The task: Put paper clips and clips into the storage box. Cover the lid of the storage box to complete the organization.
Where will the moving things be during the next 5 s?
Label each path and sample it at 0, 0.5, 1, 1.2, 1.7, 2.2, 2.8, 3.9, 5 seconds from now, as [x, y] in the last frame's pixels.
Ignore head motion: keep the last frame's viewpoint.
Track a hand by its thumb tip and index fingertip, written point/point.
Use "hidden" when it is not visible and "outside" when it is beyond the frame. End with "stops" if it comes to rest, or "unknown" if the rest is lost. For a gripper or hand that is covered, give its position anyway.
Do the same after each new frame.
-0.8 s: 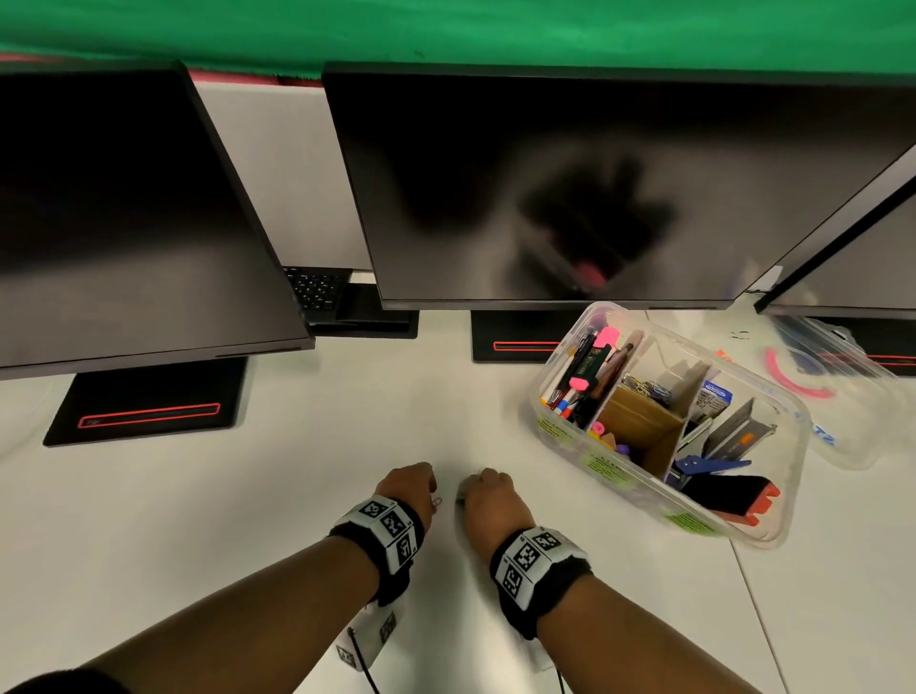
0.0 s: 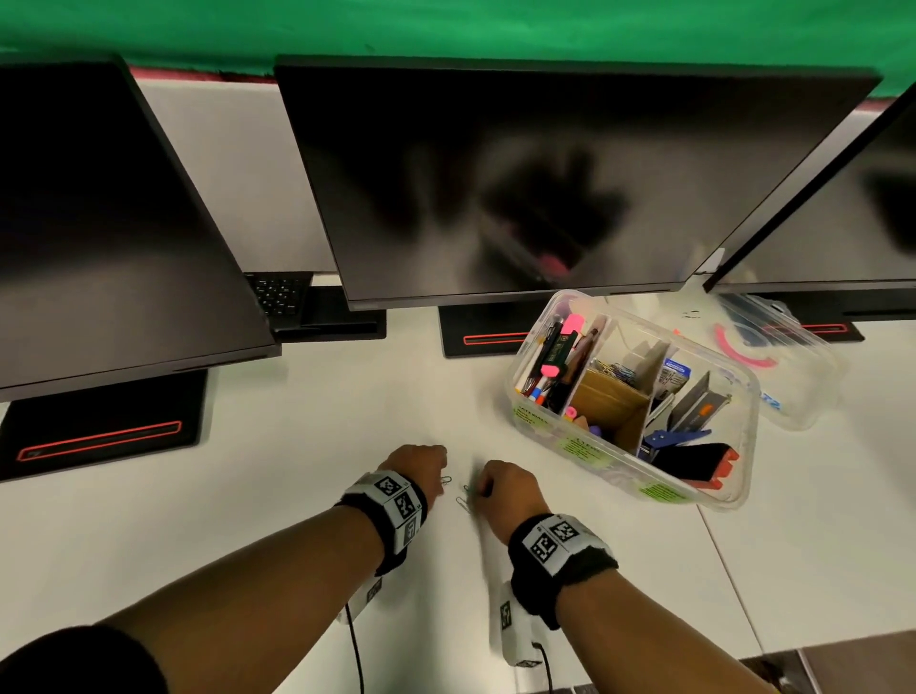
clear storage box with stationery: [631, 401] [631, 401] [631, 401] [631, 401] [631, 401] [631, 401] [639, 400] [548, 414] [495, 450]
clear lid with pink handle: [750, 352] [750, 352] [750, 352] [750, 352] [750, 352] [750, 352] [754, 350] [722, 376] [507, 366]
small paper clip: [447, 479] [443, 490] [431, 497] [468, 433] [622, 334] hidden hidden hidden hidden
small bunch of paper clips: [465, 498] [459, 498] [488, 460] [501, 442] [657, 330] hidden hidden hidden hidden
left hand: [437, 477]/[440, 457] [426, 479]/[431, 473] [417, 488]/[421, 488] [460, 436]/[460, 441] [614, 342]/[617, 343] [622, 322]/[628, 316] [547, 329]/[553, 307] [430, 373]/[439, 327] [389, 349]/[396, 351]
right hand: [485, 493]/[479, 499] [471, 494]/[464, 495] [479, 503]/[475, 493] [509, 449]/[512, 443] [660, 341]/[653, 359] [654, 345]/[649, 345] [789, 371]/[788, 370] [734, 412]/[725, 388] [612, 328]/[637, 328]

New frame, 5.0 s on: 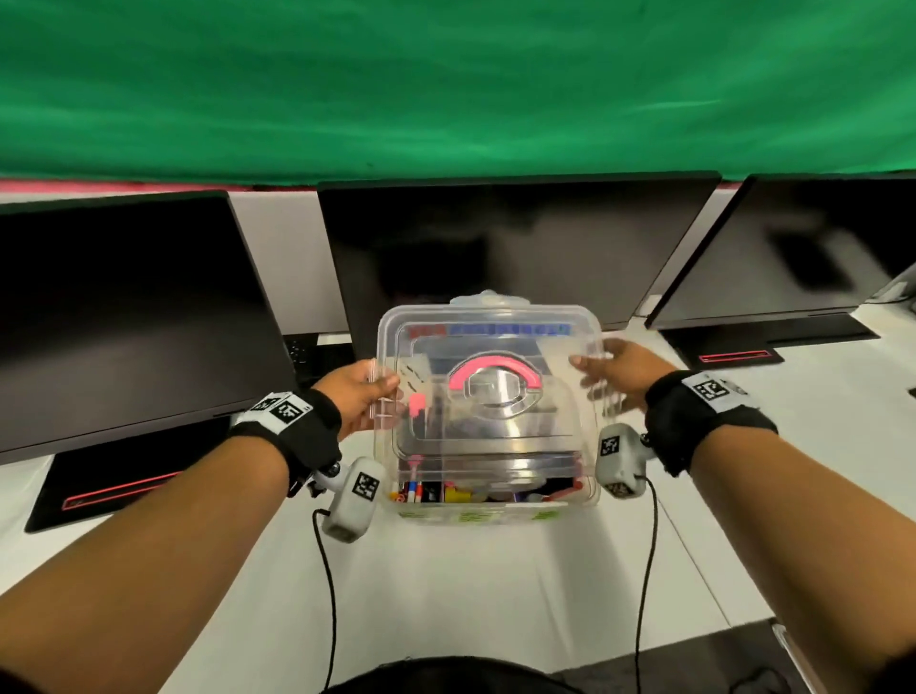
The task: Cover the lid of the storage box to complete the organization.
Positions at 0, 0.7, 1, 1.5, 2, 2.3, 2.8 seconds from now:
clear lid with pink handle: [490, 393] [484, 441] [482, 440] [479, 441] [475, 445] [477, 450] [477, 452]
left hand: [396, 382]/[403, 381] [398, 419]/[377, 411] [395, 423]/[369, 405] [389, 428]/[363, 403] [466, 420]/[457, 366] [471, 431]/[466, 365] [469, 431]/[471, 365]
right hand: [563, 352]/[585, 354] [591, 435]/[585, 417] [582, 433]/[588, 417] [586, 431]/[595, 432] [485, 520]/[473, 432] [492, 522]/[476, 436] [492, 518]/[477, 443]

